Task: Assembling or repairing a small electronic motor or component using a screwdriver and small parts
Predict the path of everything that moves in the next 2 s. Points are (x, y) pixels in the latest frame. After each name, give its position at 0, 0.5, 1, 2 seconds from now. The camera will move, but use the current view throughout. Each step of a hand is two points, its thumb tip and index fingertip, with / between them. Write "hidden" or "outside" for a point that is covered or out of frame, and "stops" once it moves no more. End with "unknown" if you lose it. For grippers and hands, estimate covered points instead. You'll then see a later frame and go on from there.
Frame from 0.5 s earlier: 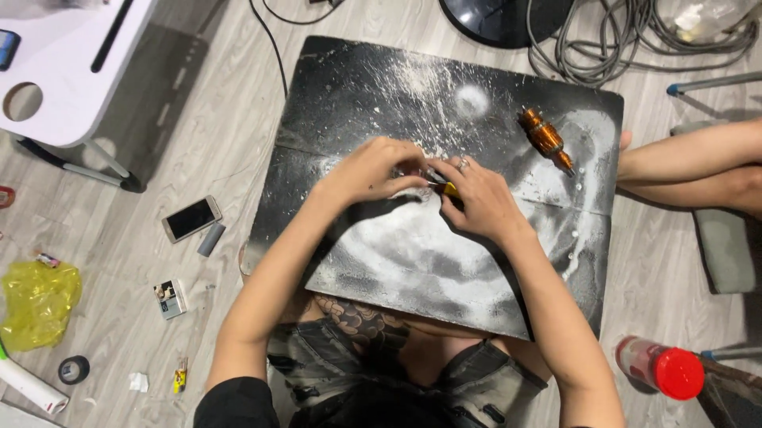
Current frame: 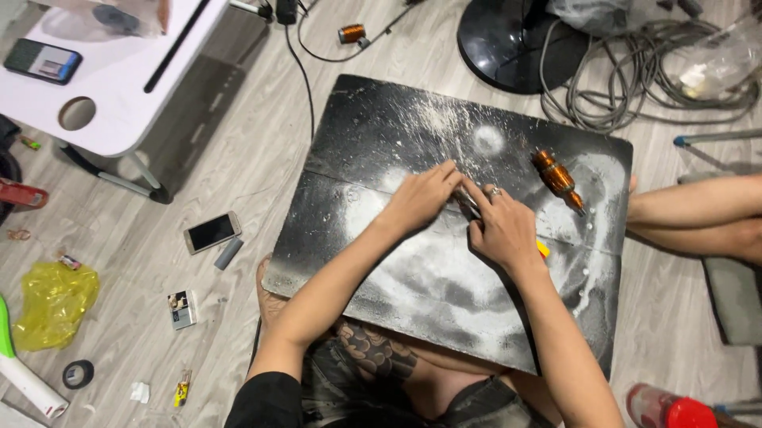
yellow-handled screwdriver: (502, 225) (504, 234) (501, 235) (511, 244)
small dark motor part: (460, 193) (473, 206) (462, 211) (458, 217)
left hand: (454, 185)/(453, 180) (468, 208)/(464, 202) (465, 212)/(458, 205) (459, 223)/(470, 213)
right hand: (479, 220)/(466, 182) (481, 226)/(475, 190) (488, 202)/(492, 202) (496, 201)/(498, 206)

